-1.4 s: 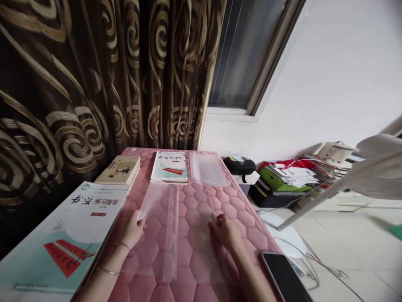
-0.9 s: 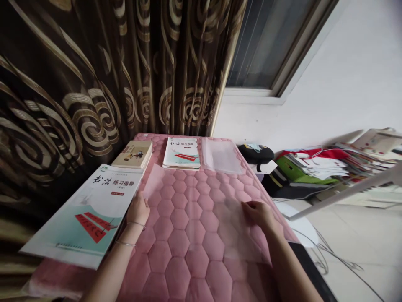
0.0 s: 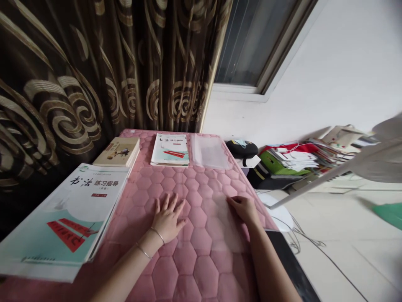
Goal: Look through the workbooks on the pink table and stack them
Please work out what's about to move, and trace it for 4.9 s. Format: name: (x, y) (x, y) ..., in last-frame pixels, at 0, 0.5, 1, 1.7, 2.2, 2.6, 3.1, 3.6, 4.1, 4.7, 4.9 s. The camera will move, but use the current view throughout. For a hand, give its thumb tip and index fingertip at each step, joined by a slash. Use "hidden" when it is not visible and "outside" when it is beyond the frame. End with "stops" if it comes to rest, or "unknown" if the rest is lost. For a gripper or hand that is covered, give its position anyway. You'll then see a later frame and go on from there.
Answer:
clear plastic book cover: (183, 211) (187, 211) (185, 211) (179, 210) (173, 203) (177, 212) stops
white and teal calligraphy workbook: (170, 148) (170, 148) (170, 148) (170, 148) (170, 148) (169, 148) (169, 149) (161, 182) (172, 206) stops
left hand: (185, 219)/(185, 201) (184, 220)/(185, 200) (166, 212)/(168, 197) (157, 205)/(158, 193) (154, 205)/(155, 191) (155, 206)/(156, 192) (155, 206)/(155, 192) (152, 207)/(154, 196) (142, 201)/(150, 195) (147, 196)/(147, 203) (147, 194)/(146, 201)
right hand: (229, 198)/(228, 201) (214, 202)/(213, 189) unknown

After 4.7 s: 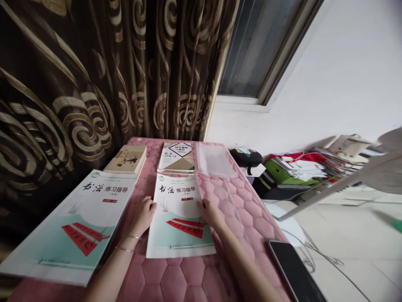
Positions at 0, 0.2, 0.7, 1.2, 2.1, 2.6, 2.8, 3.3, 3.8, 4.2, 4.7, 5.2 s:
white and teal calligraphy workbook: (179, 213) (178, 212) (218, 209) (219, 216) (217, 217) stops
left hand: (154, 202)/(154, 210) (155, 200)/(153, 208) (187, 195)/(187, 202) (191, 206)/(190, 208) (188, 208)/(190, 204) (188, 210)/(188, 206) (188, 209)/(188, 205) (184, 210)/(187, 206) (183, 210)/(186, 204) (186, 213)/(187, 202) (200, 219)/(199, 202) (200, 219)/(198, 202)
right hand: (199, 202)/(199, 209) (200, 201)/(200, 209) (237, 198)/(239, 207) (236, 208)/(241, 218) (238, 208)/(237, 214) stops

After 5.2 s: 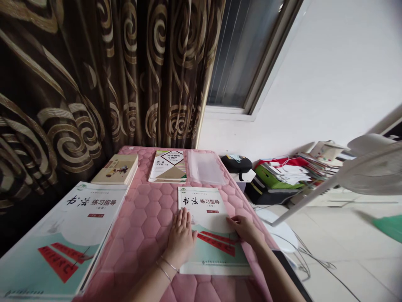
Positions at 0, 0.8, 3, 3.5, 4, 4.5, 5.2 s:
clear plastic book cover: (173, 228) (173, 228) (176, 206) stops
white and teal calligraphy workbook: (207, 228) (209, 228) (179, 248) (179, 247) (179, 245) (177, 245) (180, 246)
left hand: (192, 230)/(190, 212) (153, 214)/(150, 204) (189, 219)/(190, 206) (143, 278)/(145, 247) (143, 289)/(143, 254) (139, 268)/(137, 250) (166, 229)/(163, 212)
right hand: (229, 218)/(229, 223) (225, 217)/(229, 227) (188, 288)/(183, 264) (202, 298)/(191, 252) (200, 297)/(191, 253) unknown

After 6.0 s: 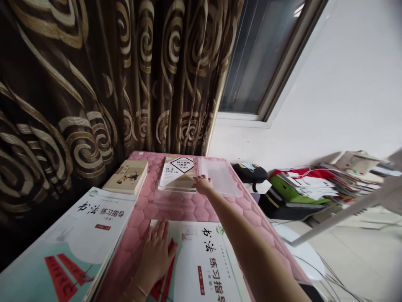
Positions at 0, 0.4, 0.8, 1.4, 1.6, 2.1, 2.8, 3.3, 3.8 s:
clear plastic book cover: (183, 215) (185, 215) (184, 215) (185, 217) (187, 218) (192, 226) stops
left hand: (175, 243)/(169, 224) (175, 242)/(168, 224) (174, 242)/(168, 223) (172, 248)/(173, 233) outside/(186, 277) outside/(179, 285) outside/(177, 293) (153, 252)/(153, 245) (153, 228)/(150, 229)
right hand: (194, 184)/(191, 179) (202, 172)/(199, 174) (203, 172)/(200, 172) outside/(202, 264) outside/(213, 283) outside/(213, 289) outside (227, 260)/(229, 275) (220, 222)/(220, 229)

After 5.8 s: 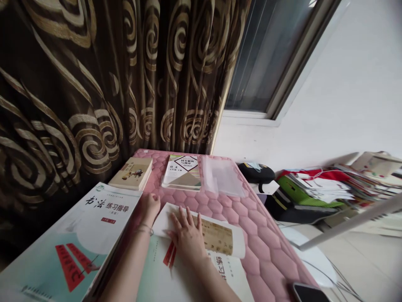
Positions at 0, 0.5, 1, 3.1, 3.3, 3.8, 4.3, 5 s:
clear plastic book cover: (187, 204) (195, 198) (188, 209) (183, 206) (183, 207) (183, 203) (187, 201) (190, 200)
left hand: (160, 199)/(160, 202) (167, 183)/(165, 185) (158, 199)/(159, 199) (163, 211)/(160, 206) stops
right hand: (171, 232)/(171, 214) (170, 230)/(170, 214) (165, 241)/(162, 220) (197, 221)/(193, 218) (203, 224)/(199, 221) (212, 221)/(209, 217) (224, 211)/(224, 215) (228, 211)/(228, 216)

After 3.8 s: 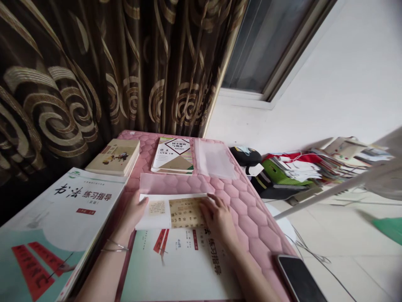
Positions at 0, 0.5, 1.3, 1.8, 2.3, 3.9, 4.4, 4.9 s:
clear plastic book cover: (175, 190) (178, 186) (181, 186) (182, 187) (183, 186) (187, 180) stops
right hand: (204, 205)/(201, 200) (217, 194)/(215, 197) (222, 194)/(221, 199) (226, 195)/(226, 198) (227, 195)/(226, 200) (225, 194)/(222, 200) stops

